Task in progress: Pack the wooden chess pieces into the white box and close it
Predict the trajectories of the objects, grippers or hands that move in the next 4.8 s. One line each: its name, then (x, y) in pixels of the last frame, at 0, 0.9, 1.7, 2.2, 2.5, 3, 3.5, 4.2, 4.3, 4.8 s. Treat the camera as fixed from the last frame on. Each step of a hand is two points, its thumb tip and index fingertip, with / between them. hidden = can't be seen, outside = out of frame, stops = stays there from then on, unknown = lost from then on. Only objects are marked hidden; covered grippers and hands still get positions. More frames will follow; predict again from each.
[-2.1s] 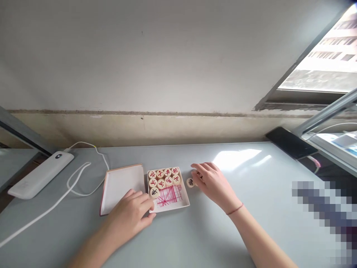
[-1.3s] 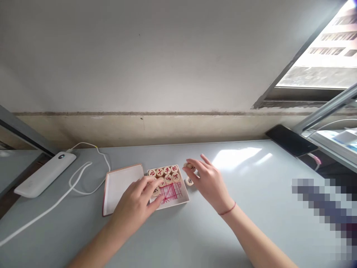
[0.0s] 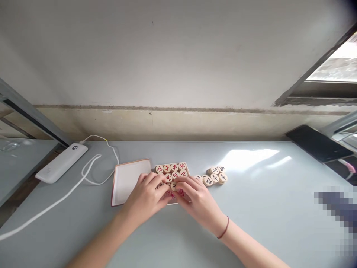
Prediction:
round wooden chess piece: (216, 170) (218, 168) (215, 166) (201, 165) (180, 185) (185, 180) (181, 177) (178, 179) stops
left hand: (170, 193)/(168, 192) (169, 196)/(176, 186) (169, 193)/(177, 184) (176, 196)/(177, 180) (176, 192)/(179, 178) (183, 182)/(187, 178) (177, 179)/(178, 176) (182, 197)/(175, 168) (181, 193)/(177, 170) (173, 184)/(172, 178)
right hand: (178, 190)/(175, 191) (211, 167)/(210, 164) (208, 166)/(206, 163) (195, 167)/(195, 163) (175, 189)/(174, 182) (194, 174)/(189, 175) (190, 180)/(181, 174) (182, 184)/(182, 187) (183, 184)/(181, 185) (183, 182)/(183, 184)

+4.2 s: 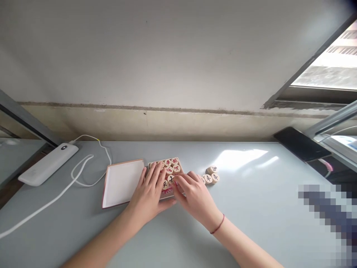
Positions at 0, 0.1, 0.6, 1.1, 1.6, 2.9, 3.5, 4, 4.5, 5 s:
round wooden chess piece: (213, 169) (213, 169) (213, 169) (213, 169) (213, 169) (184, 181) (181, 181) (180, 180) stops
left hand: (176, 198)/(169, 169) (174, 194)/(170, 171) (167, 185)/(165, 179) (159, 184)/(163, 178) (160, 183)/(162, 181) (176, 190)/(184, 178) (182, 190)/(188, 194) (184, 202)/(182, 187) (177, 199)/(175, 187) (164, 196)/(166, 194)
right hand: (176, 184)/(175, 187) (176, 184)/(175, 186) (177, 183)/(176, 184) (177, 183)/(176, 183) (176, 183)/(175, 182) (180, 185)/(178, 178) (190, 171)/(190, 169) (189, 173)/(187, 172) (187, 180)/(180, 178) (184, 184)/(178, 185)

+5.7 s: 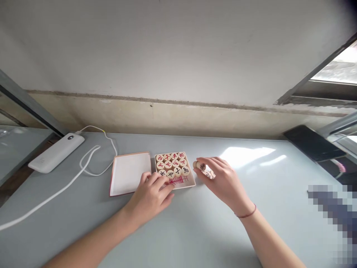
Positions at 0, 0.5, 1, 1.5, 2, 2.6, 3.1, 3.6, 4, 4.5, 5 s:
round wooden chess piece: (202, 166) (185, 176) (186, 174) hidden hidden hidden hidden hidden hidden hidden hidden
round wooden chess piece: hidden hidden hidden (207, 176) (207, 176) (206, 175) (189, 178) (196, 173) (193, 174) (180, 181) (173, 183)
left hand: (172, 191)/(174, 188) (165, 187)/(174, 184) (166, 191)/(169, 186) (162, 189)/(165, 186) (162, 190)/(162, 186) (163, 189)/(162, 186) (183, 184)/(187, 176) (176, 187)/(176, 186) (174, 194)/(175, 186) (162, 188)/(163, 183) (164, 188)/(164, 186)
right hand: (197, 169)/(195, 165) (182, 180)/(183, 175) (184, 177)/(184, 172) (184, 185)/(172, 181) (169, 191)/(162, 188) (206, 177)/(199, 170) (184, 180)/(182, 174) (193, 176)/(191, 171) (191, 178)/(189, 173) (182, 185)/(173, 181) (174, 191)/(169, 184)

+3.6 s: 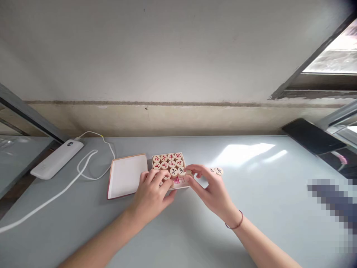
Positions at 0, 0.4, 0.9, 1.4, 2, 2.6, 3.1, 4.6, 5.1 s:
round wooden chess piece: (189, 173) (186, 174) (174, 181) (167, 183) (168, 183) hidden hidden hidden hidden
round wooden chess piece: (213, 170) (213, 170) (213, 170) (213, 170) (213, 170) (210, 172) (183, 186) (189, 176) (177, 182)
left hand: (172, 187)/(173, 186) (171, 194)/(171, 186) (159, 189)/(159, 184) (160, 189)/(161, 186) (163, 189)/(167, 187) (170, 191)/(172, 191) (177, 190)/(183, 183) (180, 187)/(181, 187) (169, 183)/(170, 184)
right hand: (187, 176)/(186, 171) (185, 178)/(184, 173) (177, 185)/(168, 182) (170, 191)/(165, 185) (174, 189)/(169, 189) (211, 174)/(204, 174) (179, 191)/(177, 187) (188, 179)/(185, 174) (184, 186)/(173, 180)

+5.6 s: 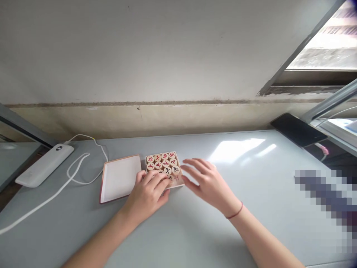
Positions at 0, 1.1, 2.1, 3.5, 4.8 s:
round wooden chess piece: hidden (192, 166) (180, 178) hidden hidden
left hand: (167, 186)/(171, 183) (182, 179)/(185, 177) (166, 187)/(169, 182) (144, 169)/(145, 165) (140, 152)/(137, 160)
right hand: (185, 176)/(179, 171) (194, 166)/(193, 165) (182, 183)/(176, 182) (180, 170)/(176, 161) (183, 150)/(187, 156)

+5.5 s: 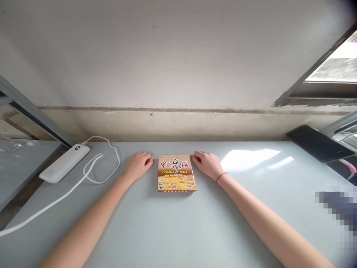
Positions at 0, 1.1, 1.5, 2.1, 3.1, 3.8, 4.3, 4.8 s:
left hand: (152, 158)/(148, 165) (152, 158)/(147, 166) (152, 158)/(147, 166) (152, 158)/(147, 166) (151, 158)/(147, 165) (174, 188)/(172, 165) (144, 172)/(152, 164) (155, 177)/(157, 173)
right hand: (193, 155)/(198, 163) (193, 156)/(198, 163) (193, 156)/(198, 163) (193, 156)/(198, 164) (193, 156)/(197, 163) (187, 170)/(182, 154) (191, 162)/(192, 152) (192, 168)/(185, 160)

